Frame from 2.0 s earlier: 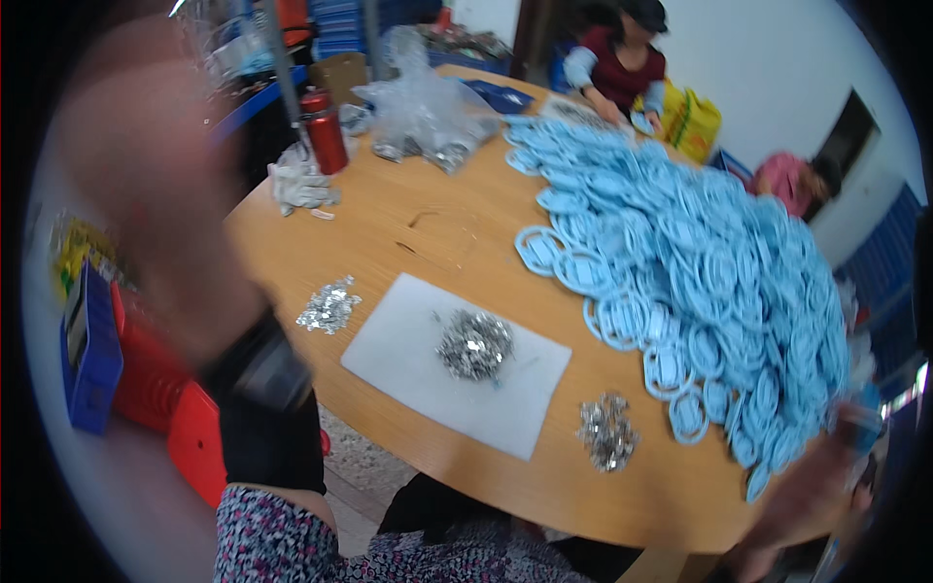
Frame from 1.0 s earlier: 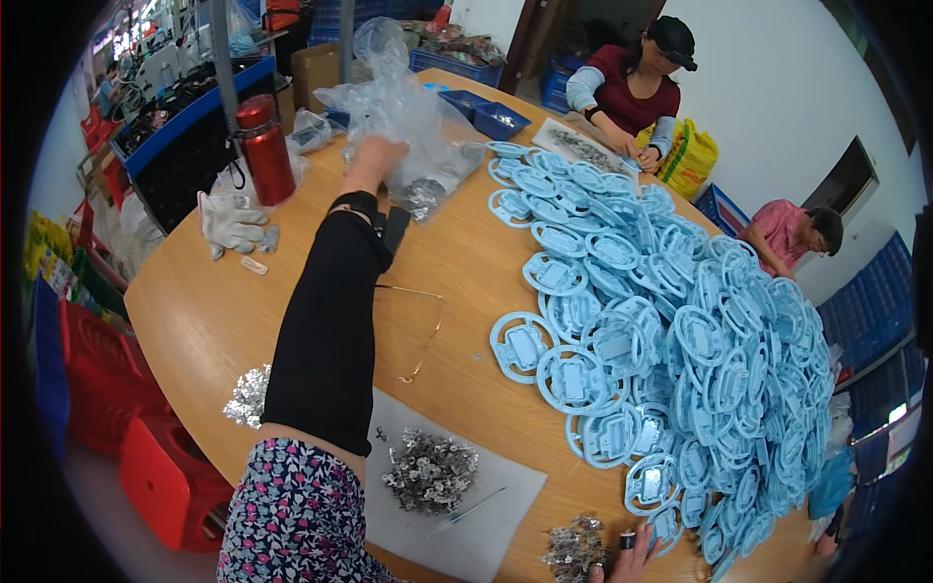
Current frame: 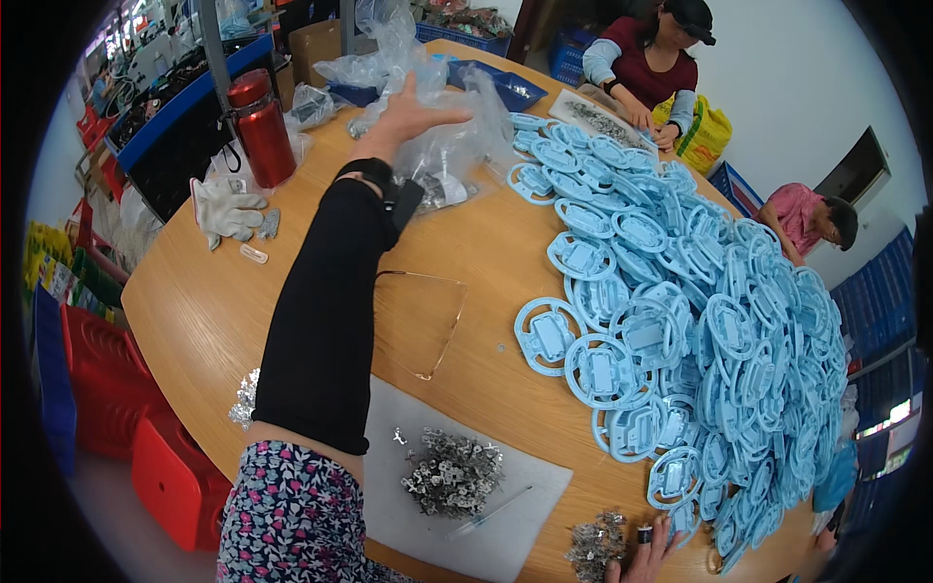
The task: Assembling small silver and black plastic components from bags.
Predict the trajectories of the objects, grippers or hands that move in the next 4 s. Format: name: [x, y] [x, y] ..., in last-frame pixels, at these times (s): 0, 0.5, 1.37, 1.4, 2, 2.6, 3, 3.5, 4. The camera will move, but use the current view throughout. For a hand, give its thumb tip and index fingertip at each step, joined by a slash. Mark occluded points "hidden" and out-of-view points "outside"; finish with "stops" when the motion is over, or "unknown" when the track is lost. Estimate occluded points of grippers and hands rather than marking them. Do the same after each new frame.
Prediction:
clear bag of metal parts with white label: [440, 168] [432, 183] [361, 191] stops
clear bag of silver metal parts: [491, 124] [491, 124] [480, 138] [476, 141] [440, 136] stops
left hand: [460, 118]/[411, 66] [416, 134]/[400, 129] [461, 122]/[472, 96] [449, 112]/[460, 84] [434, 271]/[445, 239] [462, 503]/[485, 487] [445, 535]/[465, 498] [444, 536]/[394, 473] [348, 362]/[338, 332]
right hand: [614, 560]/[647, 527] [614, 561]/[649, 526] [616, 559]/[645, 530] [618, 560]/[645, 532] [631, 557]/[649, 530] [635, 560]/[653, 536] [604, 530]/[630, 498] [498, 577]/[507, 556] outside/[523, 572]

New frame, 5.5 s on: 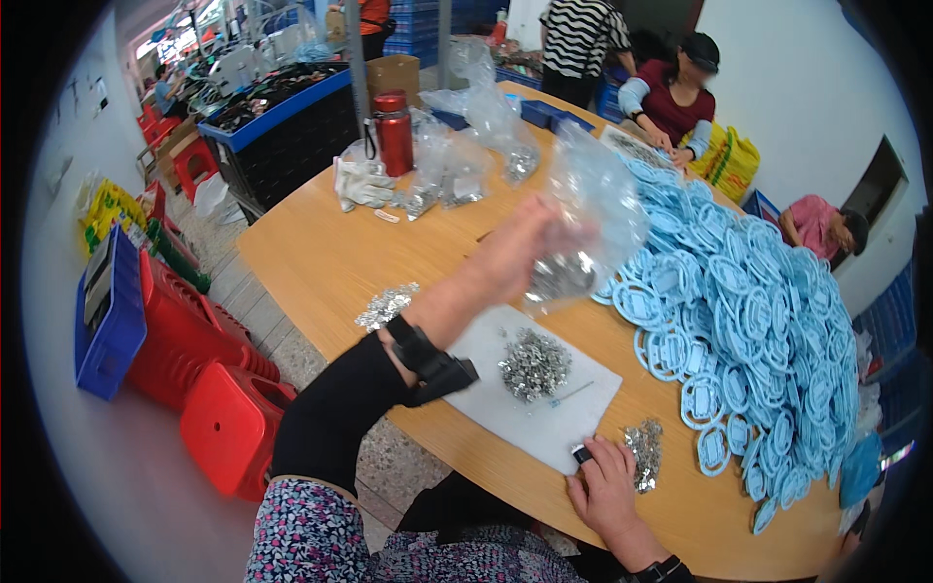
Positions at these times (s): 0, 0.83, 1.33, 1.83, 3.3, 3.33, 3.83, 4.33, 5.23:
clear bag of metal parts with white label: [583, 233] [472, 188] [475, 190] [465, 190] [482, 177] [486, 166] [488, 159] [489, 179] [487, 178]
left hand: [555, 200]/[576, 202] [431, 139]/[449, 138] [433, 141]/[452, 141] [419, 140]/[443, 145] [456, 145]/[472, 150] [457, 135]/[472, 140] [448, 127]/[466, 129] [431, 119]/[448, 118] [456, 176]/[456, 182]
right hand: [572, 480]/[581, 457] [563, 484]/[569, 471] [564, 480]/[569, 464] [650, 499]/[657, 485] [645, 501]/[660, 477] [645, 501]/[663, 475] [636, 496]/[658, 467] [643, 489]/[664, 467] [635, 494]/[655, 467]

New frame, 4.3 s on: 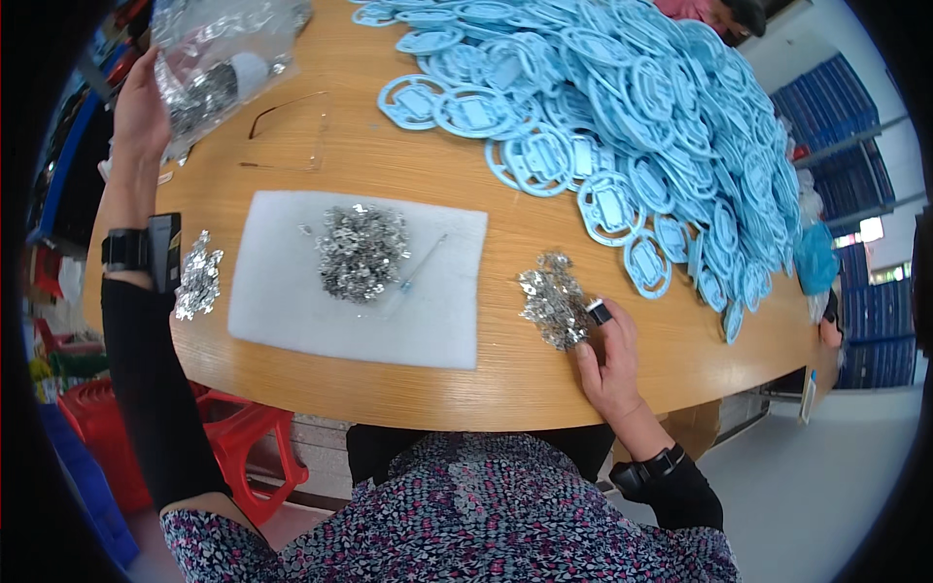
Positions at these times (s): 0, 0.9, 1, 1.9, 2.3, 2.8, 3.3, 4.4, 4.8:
clear bag of metal parts with white label: [219, 70] [237, 66] [219, 78] [186, 74] stops
clear bag of silver metal parts: [287, 17] [287, 17] [287, 17] [296, 4] outside outside outside [216, 12] [275, 28]
left hand: [151, 56]/[171, 39] [218, 85]/[224, 90] [194, 91]/[194, 96] outside outside outside outside [179, 21]/[200, 11] [282, 77]/[270, 81]
right hand: [580, 345]/[596, 313] [573, 355]/[585, 317] [574, 356]/[588, 318] [567, 359]/[586, 315] [561, 361]/[581, 317] [560, 359]/[581, 317] [561, 357]/[580, 315] [585, 349]/[605, 302] [613, 342]/[629, 308]

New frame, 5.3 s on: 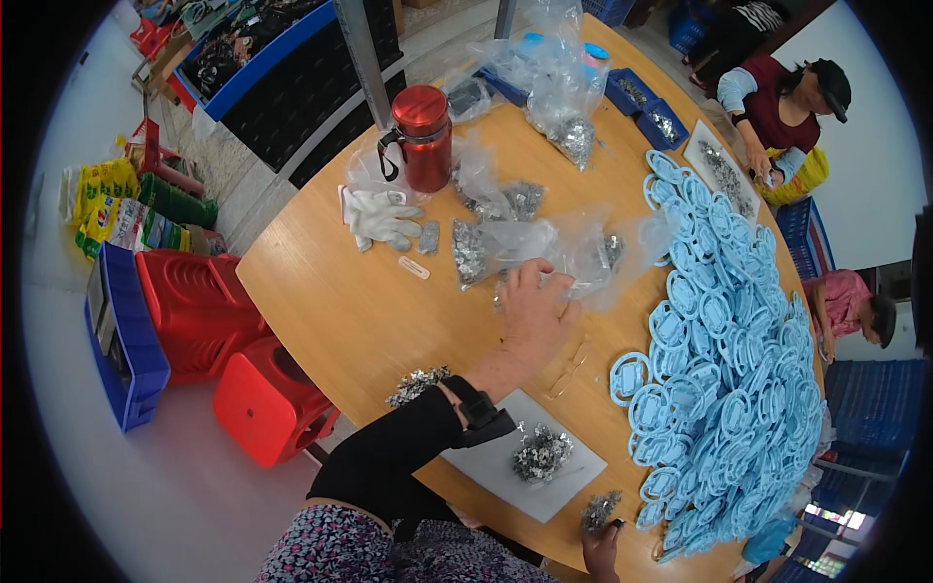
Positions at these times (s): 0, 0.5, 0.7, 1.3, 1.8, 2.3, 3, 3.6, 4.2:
clear bag of metal parts with white label: [513, 277] [522, 259] [522, 259] [522, 259] [522, 259] [522, 259] [522, 259] [521, 216] [526, 221]
clear bag of silver metal parts: [601, 255] [601, 255] [601, 255] [601, 255] [601, 255] [601, 255] [601, 255] [568, 201] [582, 208]
clear bag of dark silver parts: [499, 189] [494, 187] [518, 172] [497, 176] [549, 103] [642, 89] [652, 497] [647, 528] [685, 536]
left hand: [569, 302]/[559, 276] [470, 186]/[453, 186] [504, 146]/[496, 150] [475, 143]/[486, 148] [528, 43]/[543, 56] outside/[639, 18] [679, 385]/[681, 327] [550, 151]/[532, 122] [466, 537]/[445, 532]

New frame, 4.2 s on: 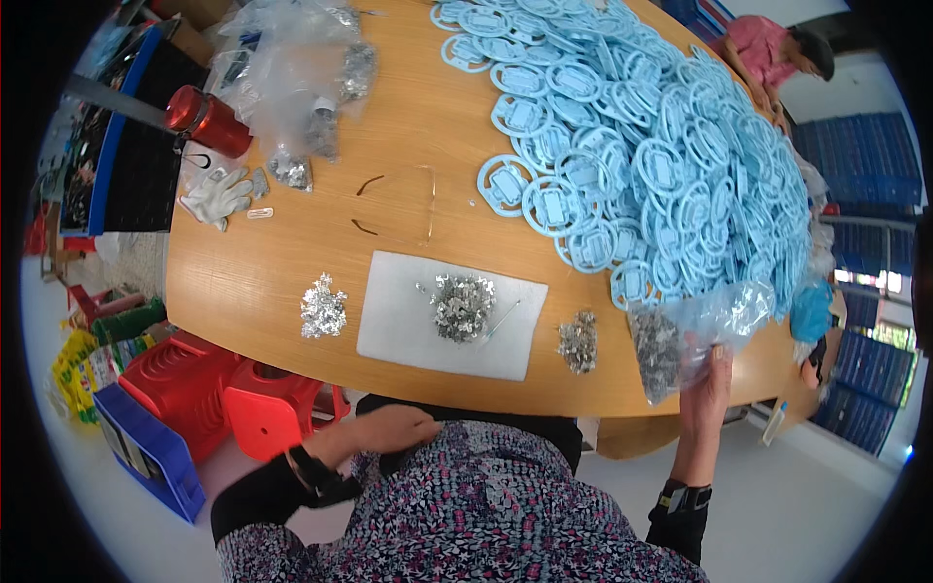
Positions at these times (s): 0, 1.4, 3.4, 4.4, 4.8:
left hand: [439, 431]/[426, 435] [467, 347]/[464, 333] [491, 201]/[491, 183] [482, 191]/[475, 181] [468, 186]/[464, 184]
right hand: [717, 352]/[717, 325] [719, 345]/[724, 322] [696, 363]/[708, 351] stops

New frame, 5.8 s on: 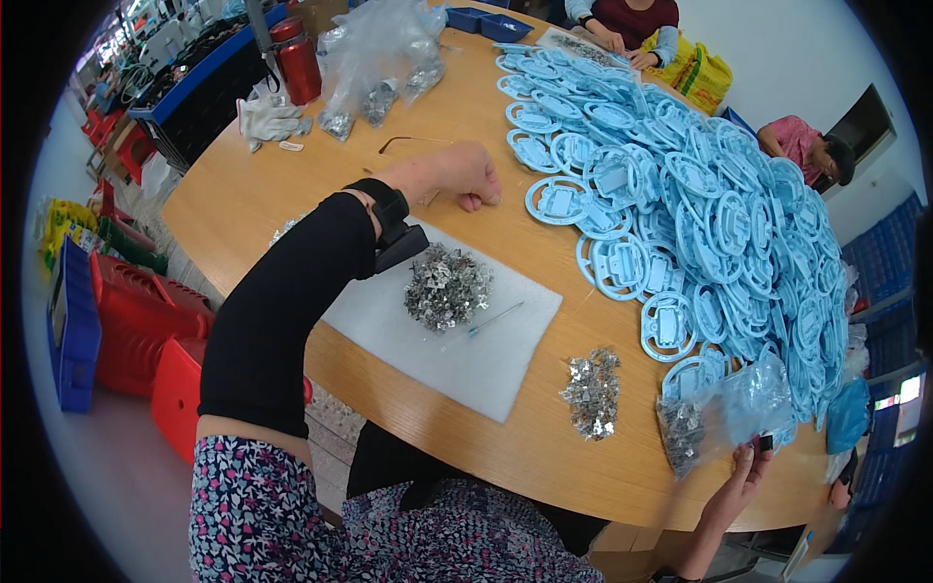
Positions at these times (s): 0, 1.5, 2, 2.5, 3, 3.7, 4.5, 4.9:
left hand: [497, 202]/[490, 200] [484, 197]/[482, 194] [484, 207]/[480, 197] [400, 132]/[391, 136] [316, 204]/[308, 207] [296, 191]/[304, 187] [622, 451]/[641, 394] [624, 419]/[648, 375]
right hand: [750, 454]/[760, 439] [753, 460]/[762, 446] [755, 457]/[761, 444] [763, 457]/[767, 445] [768, 445]/[772, 432] [764, 446]/[786, 436] [742, 441]/[767, 436] [748, 416]/[748, 397]

